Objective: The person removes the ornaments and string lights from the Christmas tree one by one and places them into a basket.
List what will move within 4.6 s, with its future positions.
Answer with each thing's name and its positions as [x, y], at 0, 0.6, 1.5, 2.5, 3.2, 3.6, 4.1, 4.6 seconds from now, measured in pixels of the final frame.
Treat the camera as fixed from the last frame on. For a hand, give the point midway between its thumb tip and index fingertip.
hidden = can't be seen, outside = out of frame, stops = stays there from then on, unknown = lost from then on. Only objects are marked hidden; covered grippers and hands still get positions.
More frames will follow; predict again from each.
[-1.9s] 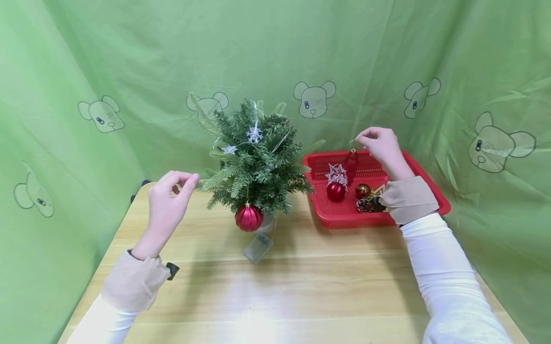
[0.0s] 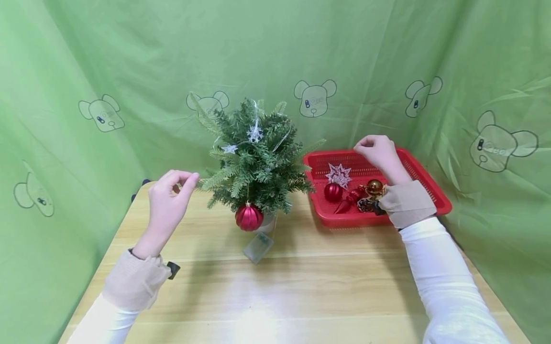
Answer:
left hand: [212, 178] [212, 177] [214, 183] [235, 202] [215, 190] [216, 200] [223, 208] [239, 217]
right hand: [368, 148] [357, 143] [335, 140] [326, 133] [320, 146] [306, 166] [310, 163] [320, 154]

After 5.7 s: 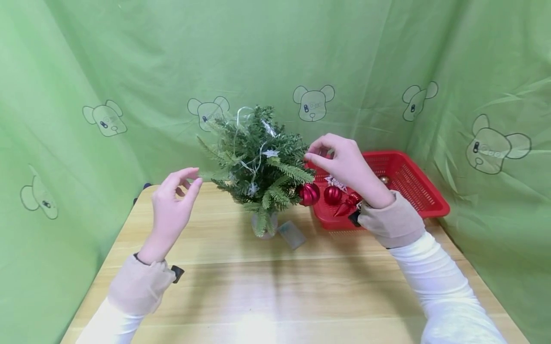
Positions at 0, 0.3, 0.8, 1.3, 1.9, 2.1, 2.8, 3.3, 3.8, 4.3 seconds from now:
red ribbed ball ornament: [308, 194] [308, 194] [308, 194] [308, 191] [307, 191] [308, 185] [310, 177] [315, 168] [323, 162] [331, 167]
right hand: [319, 156] [316, 163] [314, 170] [313, 168] [315, 163] [316, 157] [313, 151] [327, 137] [343, 132] [351, 140]

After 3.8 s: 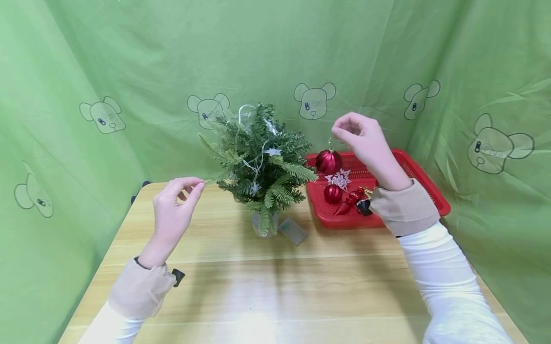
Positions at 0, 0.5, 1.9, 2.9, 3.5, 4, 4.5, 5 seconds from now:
red ribbed ball ornament: [328, 162] [333, 167] [331, 212] stops
left hand: [217, 183] [218, 183] [216, 182] [214, 157] [216, 133] [218, 129] [215, 134] [213, 142]
right hand: [345, 131] [352, 139] [351, 169] [340, 152] [324, 178] [330, 175] [334, 165] [337, 154]

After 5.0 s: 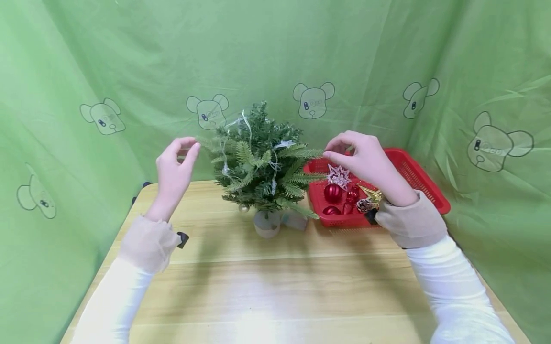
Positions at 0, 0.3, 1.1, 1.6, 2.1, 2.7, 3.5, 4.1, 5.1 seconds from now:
left hand: [213, 142] [213, 147] [214, 154] [209, 154] [210, 154] [211, 165] [209, 165] [208, 171] [221, 189]
right hand: [338, 153] [338, 148] [337, 144] [339, 142] [343, 160] [343, 149] [342, 164] [346, 181] [341, 153]

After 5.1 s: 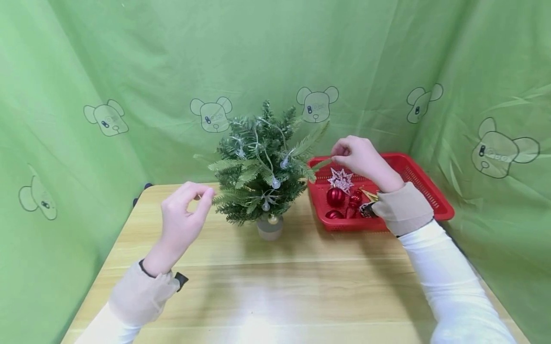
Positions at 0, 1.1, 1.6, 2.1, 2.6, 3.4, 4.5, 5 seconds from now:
left hand: [227, 192] [216, 177] [213, 173] [212, 171] [212, 171] [213, 173] stops
right hand: [346, 157] [348, 160] [342, 182] [330, 189] [315, 198] [303, 200] [302, 190] [304, 192]

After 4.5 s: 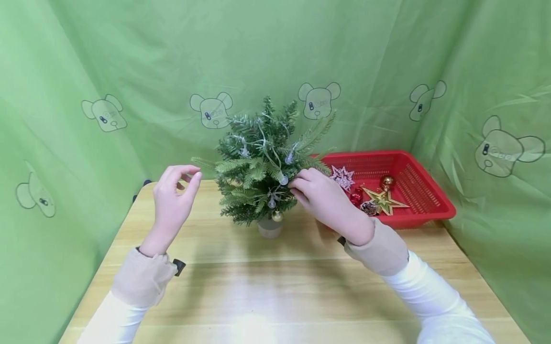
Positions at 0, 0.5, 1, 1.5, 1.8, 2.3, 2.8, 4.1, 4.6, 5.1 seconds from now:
small pale gold ball ornament: [277, 216] [277, 216] [277, 217] [277, 216] [276, 216] [276, 213] [281, 208] [328, 192] [355, 173] [358, 172]
right hand: [304, 188] [306, 190] [304, 189] [309, 190] [304, 186] [305, 188] [310, 186] [349, 158] [380, 138] [383, 147]

